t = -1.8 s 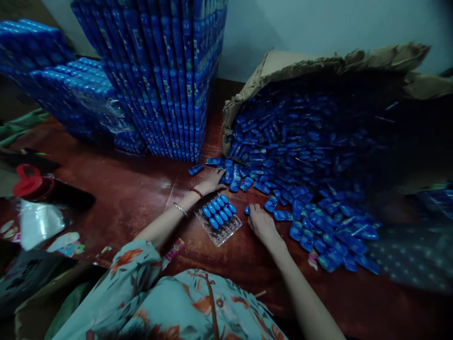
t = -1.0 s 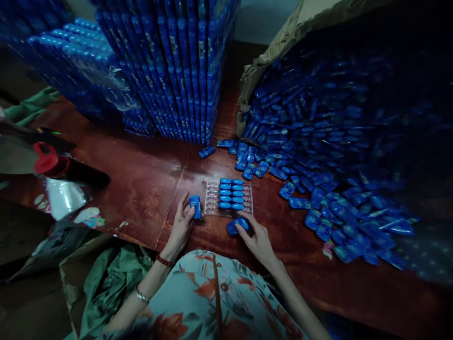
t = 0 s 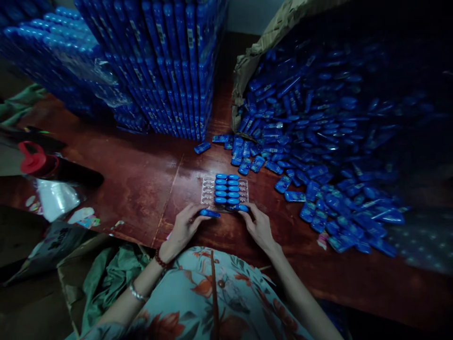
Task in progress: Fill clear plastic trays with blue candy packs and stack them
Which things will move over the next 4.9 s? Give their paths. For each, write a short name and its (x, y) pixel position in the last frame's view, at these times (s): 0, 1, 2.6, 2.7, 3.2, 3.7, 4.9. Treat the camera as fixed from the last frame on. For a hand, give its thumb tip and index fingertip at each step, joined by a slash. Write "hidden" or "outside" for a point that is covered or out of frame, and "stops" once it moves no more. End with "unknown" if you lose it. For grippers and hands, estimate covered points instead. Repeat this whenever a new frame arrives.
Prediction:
blue candy pack: (210, 213) hidden (219, 204) stops
blue candy pack: (241, 208) (228, 212) (232, 207) stops
blue candy pack: hidden hidden hidden (232, 151) (194, 174) (190, 173) (209, 173)
blue candy pack: hidden hidden (243, 164) (245, 163) (255, 175) (258, 171) (249, 181)
left hand: (205, 215)/(208, 209) (215, 210)/(222, 211) (239, 157)/(236, 155) (233, 155)/(232, 154) (191, 172)/(193, 171) (189, 174)/(189, 171) (204, 177)/(211, 173)
right hand: (241, 210)/(239, 206) (230, 215)/(226, 209) (239, 166)/(247, 167) (242, 167)/(247, 167) (263, 177)/(267, 174) (258, 176)/(258, 169) (255, 185)/(248, 176)

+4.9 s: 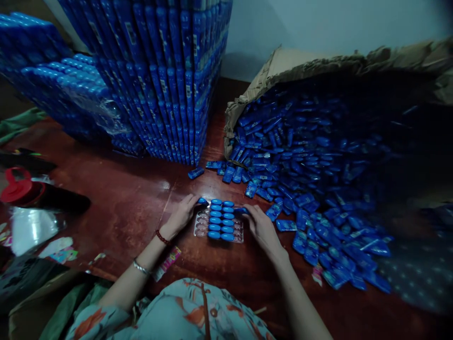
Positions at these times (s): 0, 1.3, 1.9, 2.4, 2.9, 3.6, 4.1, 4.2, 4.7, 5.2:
blue candy pack: (196, 173) (196, 173) (198, 172) (188, 198) (195, 210) (201, 208) (205, 206) stops
blue candy pack: hidden hidden (251, 191) (254, 204) (258, 223) (240, 226) (242, 220) stops
blue candy pack: hidden hidden hidden hidden hidden hidden (213, 164) (215, 164) (187, 188) (189, 212)
blue candy pack: hidden hidden hidden hidden hidden hidden hidden hidden (241, 191) (240, 229)
left hand: (197, 204)/(204, 200) (200, 206)/(206, 206) (198, 171)/(196, 170) (187, 201)/(187, 193) (193, 212)/(196, 207) (204, 210)/(208, 212) (207, 179)/(209, 180) (214, 171)/(217, 165) (188, 190)/(188, 183) (185, 213)/(186, 209)
right hand: (247, 214)/(240, 204) (241, 212)/(234, 210) (252, 190)/(253, 185) (252, 202)/(254, 197) (256, 213)/(258, 211) (246, 229)/(238, 220) (247, 209)/(241, 200) (244, 187)/(240, 182) (243, 192)/(241, 187) (247, 236)/(242, 229)

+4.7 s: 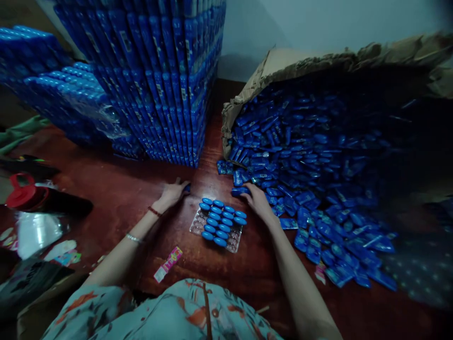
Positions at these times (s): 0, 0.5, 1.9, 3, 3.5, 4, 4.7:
blue candy pack: (186, 189) (187, 212) hidden (203, 213) stops
blue candy pack: (239, 191) (239, 227) (241, 221) stops
blue candy pack: hidden hidden (220, 166) (215, 169) (181, 202) (186, 219) hidden
blue candy pack: hidden hidden hidden (230, 180) (249, 233) hidden hidden
left hand: (187, 191)/(188, 184) (185, 213)/(185, 209) (202, 215)/(209, 217) (215, 176)/(216, 166) (179, 200)/(178, 196) (182, 222)/(184, 218) (201, 229)/(207, 230)
right hand: (242, 192)/(240, 186) (246, 234)/(241, 228) (248, 197)/(243, 195) (225, 186)/(227, 176) (255, 236)/(255, 230) (250, 237)/(235, 225) (246, 234)/(233, 225)

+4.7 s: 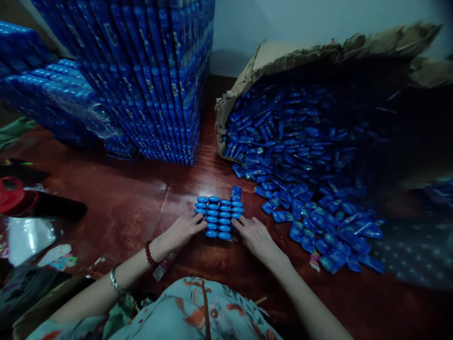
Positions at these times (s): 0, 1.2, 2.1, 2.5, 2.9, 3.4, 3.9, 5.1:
clear plastic tray: (218, 218) (218, 218) (218, 218) (218, 218) (226, 216) (226, 210) stops
blue candy pack: (236, 193) (213, 180) (195, 224) (199, 220) (203, 216) (207, 212) stops
blue candy pack: hidden (266, 230) (233, 231) (245, 226) stops
blue candy pack: hidden hidden (272, 222) (275, 219) (253, 220) (258, 224) (257, 243) (196, 223)
blue candy pack: hidden hidden (285, 225) (285, 225) (264, 220) (268, 230) (273, 236) (258, 254)
left hand: (198, 226)/(204, 227) (215, 184)/(221, 178) (187, 229)/(198, 222) (190, 230)/(205, 224) (222, 218)/(225, 201) (260, 253)/(270, 241) (255, 259)/(266, 253) (190, 218)/(188, 218)
right hand: (243, 229)/(230, 220) (265, 233)/(267, 228) (243, 238)/(230, 231) (267, 231)/(266, 218) (247, 224)/(251, 208) (275, 245)/(273, 230) (271, 244)/(268, 225) (263, 254)/(267, 248)

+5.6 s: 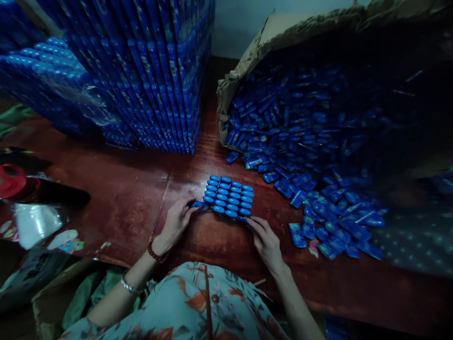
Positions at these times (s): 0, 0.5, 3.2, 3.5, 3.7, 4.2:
left hand: (195, 207)/(196, 199) (203, 213)/(211, 216) unknown
right hand: (256, 230)/(245, 221) (254, 226)/(235, 218) unknown

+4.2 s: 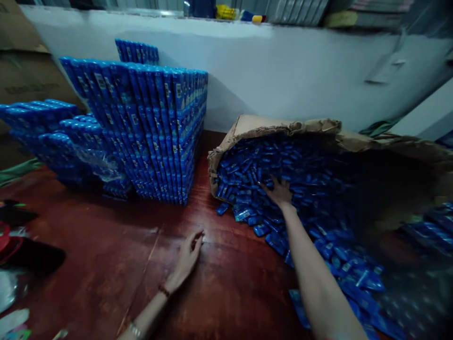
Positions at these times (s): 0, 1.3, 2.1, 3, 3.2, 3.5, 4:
stack of clear plastic trays: hidden outside outside (209, 294) (195, 263) (197, 264) (196, 268)
left hand: (206, 237)/(207, 231) (242, 264)/(242, 243) (238, 263)/(239, 245) (194, 283)/(204, 284) (195, 277)/(195, 267) (201, 279)/(198, 267) (201, 291)/(199, 280)
right hand: (265, 183)/(273, 175) (415, 289)/outside outside (223, 256)/(225, 241) (208, 295)/(214, 289) (213, 293)/(213, 290) (211, 294)/(209, 294)

